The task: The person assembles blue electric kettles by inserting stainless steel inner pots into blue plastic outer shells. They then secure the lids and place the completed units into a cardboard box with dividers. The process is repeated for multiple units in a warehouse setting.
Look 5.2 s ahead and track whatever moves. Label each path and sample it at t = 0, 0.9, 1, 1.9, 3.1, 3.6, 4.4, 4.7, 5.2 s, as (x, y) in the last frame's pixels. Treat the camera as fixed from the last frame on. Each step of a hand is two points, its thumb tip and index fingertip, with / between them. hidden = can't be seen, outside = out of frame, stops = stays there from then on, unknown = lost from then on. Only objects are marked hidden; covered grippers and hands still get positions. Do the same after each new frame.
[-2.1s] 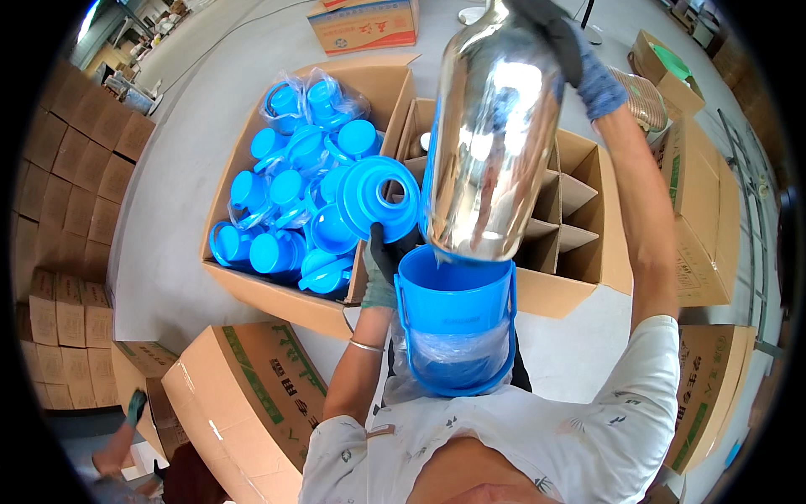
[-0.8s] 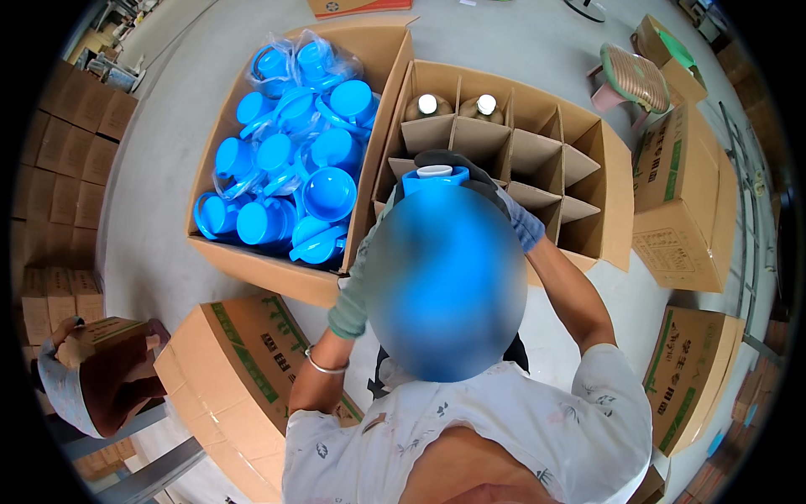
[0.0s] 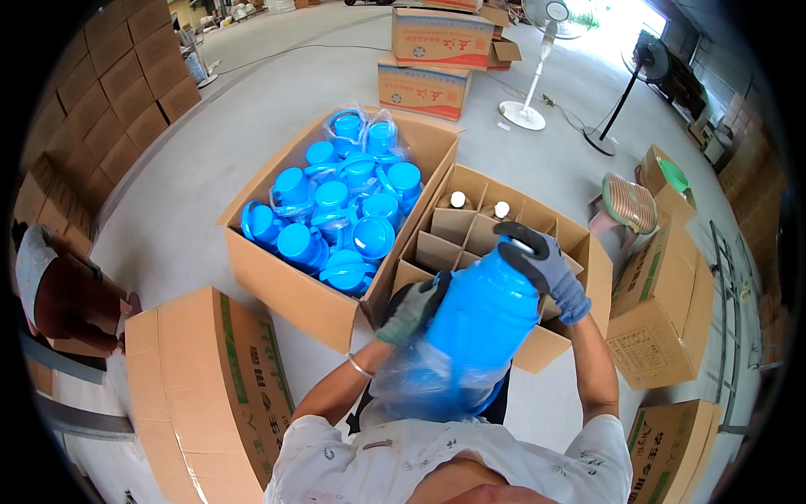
blue thermos body with handle and plastic wrap: (461, 346) (452, 341) (451, 341) (456, 347) (454, 348) (455, 355) (437, 360) (447, 309) (470, 321)
blue funnel-shaped thermos top: (506, 280) (481, 273) (479, 280) (485, 283) (474, 282) (477, 285) (447, 276) (346, 316) (381, 362)
left hand: (451, 289)/(457, 290) (472, 341)/(478, 346) (484, 363)/(485, 351) (442, 345)/(449, 332) (441, 353)/(448, 342) (429, 413)/(453, 356) (478, 350)/(486, 342) (387, 276)/(382, 255) (403, 303)/(400, 292)
right hand: (506, 264)/(501, 238) (492, 253)/(481, 232) (480, 255)/(476, 235) (480, 259)/(470, 237) (476, 267)/(465, 239) (479, 271)/(467, 249) (456, 255)/(446, 235) (568, 275)/(563, 257) (526, 297)/(519, 274)

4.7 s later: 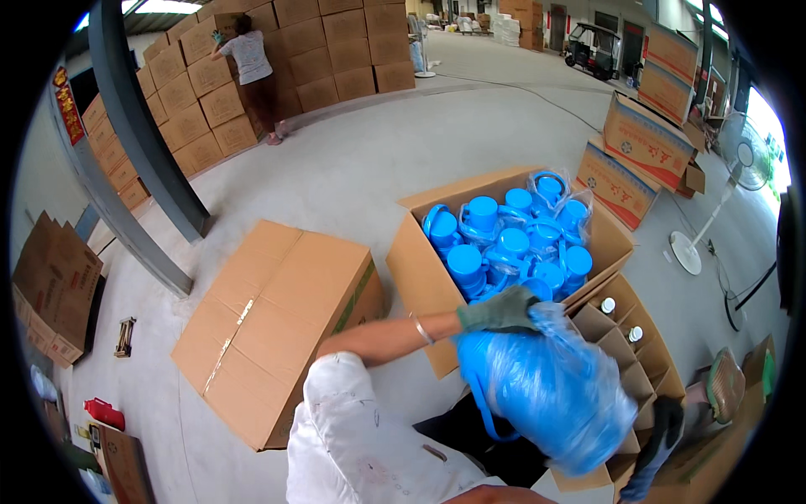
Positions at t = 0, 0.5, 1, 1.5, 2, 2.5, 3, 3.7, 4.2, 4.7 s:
blue thermos body with handle and plastic wrap: (554, 391) (562, 409) (561, 409) (583, 390) (584, 363) (592, 269) (588, 206) (606, 246) (588, 266) (585, 256)
blue funnel-shaped thermos top: (479, 346) (472, 399) (473, 387) (511, 376) (486, 380) hidden hidden (628, 226) (600, 252) (597, 247)
left hand: (533, 336)/(538, 316) (524, 365)/(525, 355) (520, 363)/(522, 351) (520, 366)/(517, 342) (525, 329)/(531, 324) (533, 293)/(543, 286) (572, 227)/(583, 225) (569, 215)/(575, 201) (549, 239)/(559, 225) (561, 243)/(561, 233)
right hand: (656, 415)/(661, 398) (622, 413)/(628, 392) (622, 436)/(630, 413) (668, 379)/(680, 356) (690, 336)/(703, 317) (649, 310)/(673, 279) (574, 240)/(578, 215) (619, 219)/(637, 211) (590, 252)/(597, 242) (579, 213)/(592, 210)

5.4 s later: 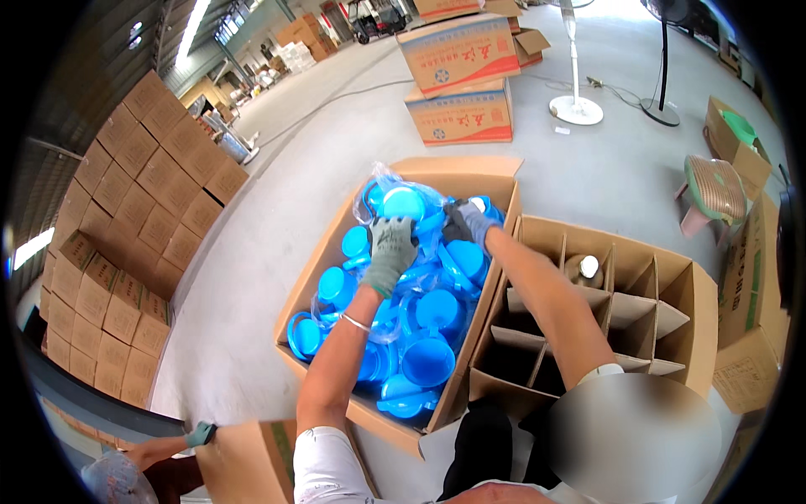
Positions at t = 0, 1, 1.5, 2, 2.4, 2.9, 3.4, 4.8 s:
blue thermos body with handle and plastic wrap: (416, 239) (505, 496) (519, 481) (512, 473) (508, 442) (507, 452) (515, 458) (515, 458)
blue funnel-shaped thermos top: (411, 222) (514, 474) (538, 446) (522, 411) (509, 364) (504, 370) (518, 403) (499, 319)
blue thermos cup lid: (403, 205) (525, 435) (550, 406) (511, 295) (467, 192) (473, 211) stops
left hand: (411, 237)/(409, 224) (555, 350)/(581, 267) (526, 394)/(529, 343) (502, 411)/(486, 372) (492, 374)/(481, 335) (477, 359)/(485, 331) (399, 383)/(415, 358) (491, 345)/(497, 333)
right hand: (440, 202)/(444, 195) (540, 492)/(609, 413) (615, 463)/(612, 448) (521, 314)/(522, 270) (474, 209)/(470, 187) (502, 277)/(483, 259) (609, 388)/(624, 335) (550, 299)/(540, 280)

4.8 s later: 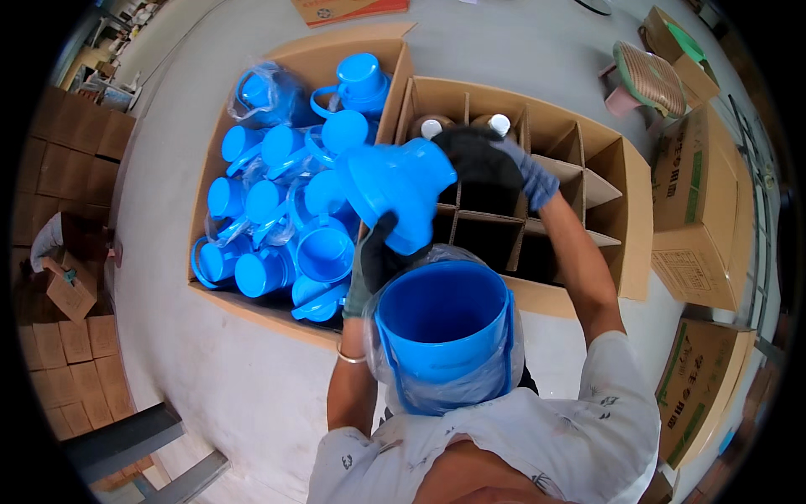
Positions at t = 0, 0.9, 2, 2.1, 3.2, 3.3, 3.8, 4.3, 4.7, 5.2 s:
blue thermos body with handle and plastic wrap: (446, 340) (446, 340) (454, 351) (455, 353) (465, 394) (468, 400) (486, 369) (521, 365) (508, 347) (502, 351)
blue funnel-shaped thermos top: (393, 189) (383, 216) (435, 280) (436, 279) (502, 499) outside (563, 372) (597, 386) (576, 348) (552, 366)
silver thermos liner: (494, 129) (539, 67) hidden hidden hidden hidden hidden hidden hidden hidden
left hand: (392, 221)/(399, 205) (382, 239)/(376, 223) (363, 259)/(387, 223) (373, 265)/(387, 227) (444, 325)/(456, 303) (459, 329)/(471, 310) (488, 439)/(498, 408) (522, 419)/(531, 392) (539, 436)/(542, 397) (512, 440)/(524, 405)
right hand: (459, 162)/(445, 142) outside (449, 249)/(427, 201) (447, 255)/(428, 202) (526, 470)/(507, 408) (534, 490)/(509, 459) (573, 334)/(576, 268) (629, 351)/(617, 313) (599, 303)/(591, 279) (568, 316)/(561, 295)

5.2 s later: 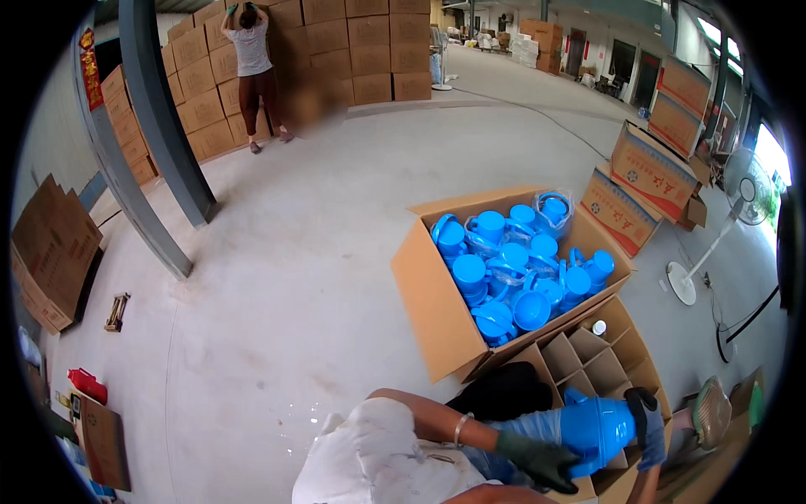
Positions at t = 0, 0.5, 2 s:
blue thermos body with handle and plastic wrap: (548, 441) (540, 440) (543, 415)
blue funnel-shaped thermos top: (609, 426) (615, 413) (454, 365)
left hand: (563, 458)/(586, 436) (551, 419)/(568, 412) (490, 340)/(494, 321)
right hand: (632, 402)/(631, 396) (632, 395)/(636, 378) (619, 444)/(630, 420)

